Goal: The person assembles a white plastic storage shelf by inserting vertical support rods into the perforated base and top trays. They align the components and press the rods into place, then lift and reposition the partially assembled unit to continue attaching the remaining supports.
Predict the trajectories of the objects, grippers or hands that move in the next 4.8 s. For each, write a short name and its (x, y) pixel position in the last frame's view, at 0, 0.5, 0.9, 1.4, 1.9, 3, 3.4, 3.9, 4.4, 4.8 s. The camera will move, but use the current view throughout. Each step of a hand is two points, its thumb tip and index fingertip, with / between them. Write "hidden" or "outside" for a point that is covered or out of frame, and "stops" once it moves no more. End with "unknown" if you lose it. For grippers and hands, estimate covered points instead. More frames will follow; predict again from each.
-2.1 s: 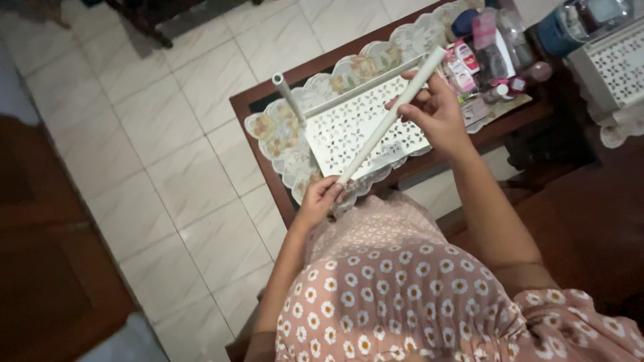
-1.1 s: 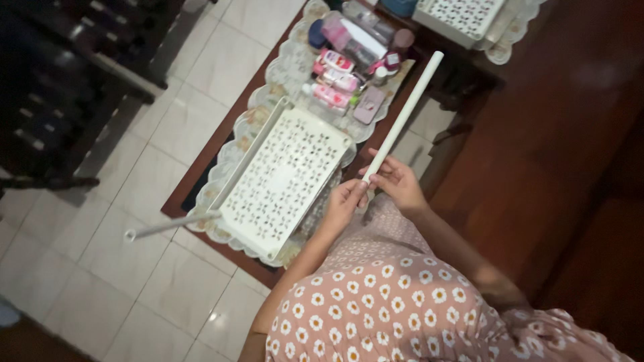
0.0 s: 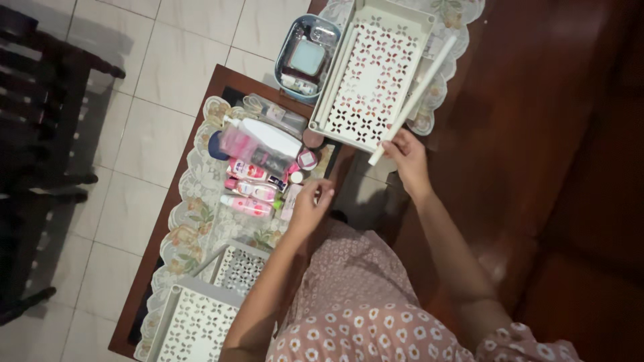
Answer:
white plastic support rod: (413, 101) (360, 59) (344, 51) (350, 53) (379, 70) hidden hidden hidden hidden hidden
left hand: (331, 191)/(329, 184) (336, 123)/(326, 102) (340, 118)/(329, 94) (350, 123)/(339, 94) (373, 158)/(369, 131) (308, 347)/(304, 347) outside (258, 325)/(234, 321) (243, 318)/(242, 309) (251, 325)/(241, 314)
right hand: (384, 143)/(386, 130) (346, 102)/(345, 90) (331, 94)/(335, 91) (338, 92)/(342, 88) (376, 122)/(379, 114) (307, 295)/(301, 283) (248, 337)/(243, 326) outside/(172, 349) (182, 348)/(192, 350) (187, 342)/(206, 349)

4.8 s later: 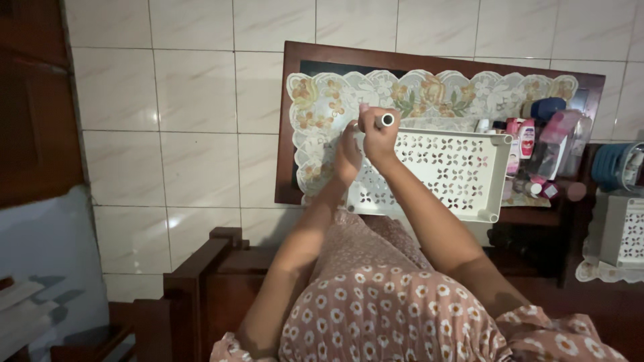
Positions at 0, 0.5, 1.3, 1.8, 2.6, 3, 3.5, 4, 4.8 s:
white plastic support rod: (376, 125) (370, 124) (364, 120) (363, 123) (356, 115) (366, 123) (357, 123) (357, 122) (376, 117)
left hand: (352, 139)/(356, 122) (349, 144)/(349, 122) (347, 140)/(347, 122) (360, 133)/(357, 115) (352, 138)/(343, 123) (362, 124)/(361, 118) (352, 128)/(349, 122) (356, 127)/(352, 120) (353, 126)/(357, 118)
right hand: (364, 105)/(367, 130) (352, 131)/(374, 132) (344, 121)/(360, 131) (349, 117)/(350, 124) (337, 128)/(357, 124) (350, 104)/(352, 128) (344, 134)/(351, 137) (339, 112)/(349, 127) (363, 136)/(360, 109)

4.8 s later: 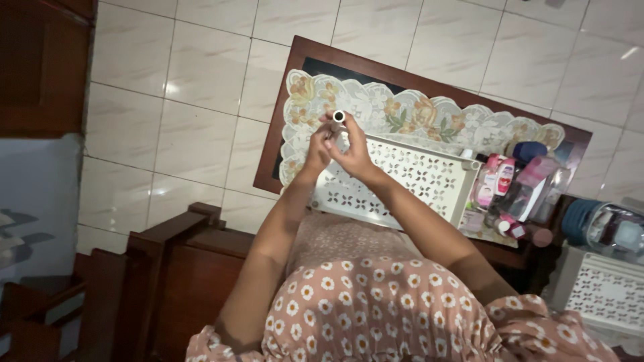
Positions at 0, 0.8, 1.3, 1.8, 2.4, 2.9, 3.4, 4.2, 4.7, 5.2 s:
white plastic support rod: (338, 125) (332, 118) (336, 124) (329, 126) (331, 131) (324, 133) (331, 132) (333, 128) (330, 123) (333, 120)
right hand: (328, 142)/(330, 115) (314, 124)/(335, 123) (317, 121)/(331, 133) (312, 121)/(319, 128) (311, 139)/(329, 142) (314, 130)/(315, 126) (316, 134)/(325, 139) (319, 109)/(321, 130) (314, 109)/(322, 122) (314, 123)/(327, 132)

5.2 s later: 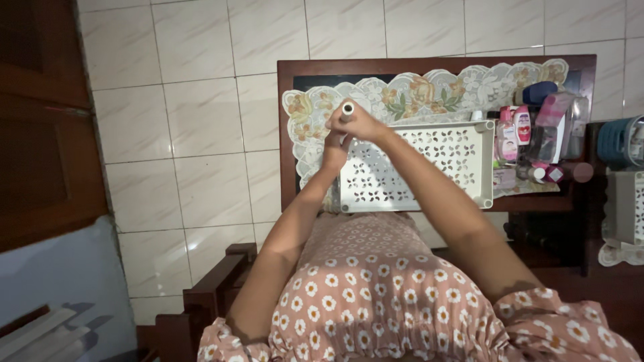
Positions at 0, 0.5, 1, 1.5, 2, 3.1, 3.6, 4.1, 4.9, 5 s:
right hand: (329, 126)/(343, 131) (334, 120)/(339, 125) (333, 130)/(335, 131) (331, 129)/(338, 126) (336, 132)/(335, 135) (349, 136)/(351, 138) (341, 124)/(342, 126) (341, 129)/(346, 132) (337, 111)/(346, 122) (343, 119)/(345, 122)

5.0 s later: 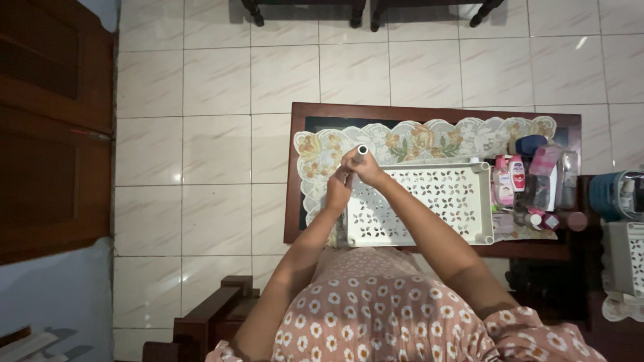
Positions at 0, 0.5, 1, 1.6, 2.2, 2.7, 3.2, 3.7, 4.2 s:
right hand: (344, 162)/(346, 165) (344, 162)/(346, 163) (343, 169)/(355, 173) (340, 159)/(347, 176) (335, 176)/(342, 166) (352, 176)/(349, 167) (350, 175)/(361, 166) (347, 176)/(354, 159) (355, 176)/(351, 165)

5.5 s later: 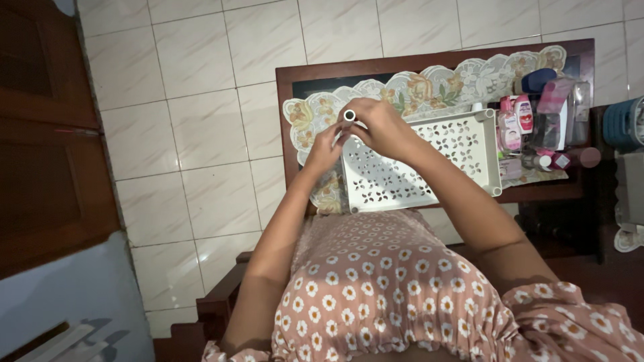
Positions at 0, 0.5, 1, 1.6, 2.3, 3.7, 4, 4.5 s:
white plastic support rod: (344, 127) (345, 127) (348, 129) (346, 128) (348, 124) (346, 124) (362, 113) (412, 121)
left hand: (348, 136)/(348, 122) (354, 135)/(347, 127) (351, 137)/(346, 128) (348, 137)/(348, 125) (349, 140)/(351, 125) (357, 142)/(350, 124) (353, 142)/(341, 132) (347, 161)/(340, 151)
right hand: (346, 131)/(345, 118) (347, 131)/(353, 112) (348, 135)/(340, 114) (353, 129)/(350, 115) (347, 127)/(349, 113) (342, 131)/(346, 114) (367, 107)/(371, 96) (457, 98)/(461, 89)

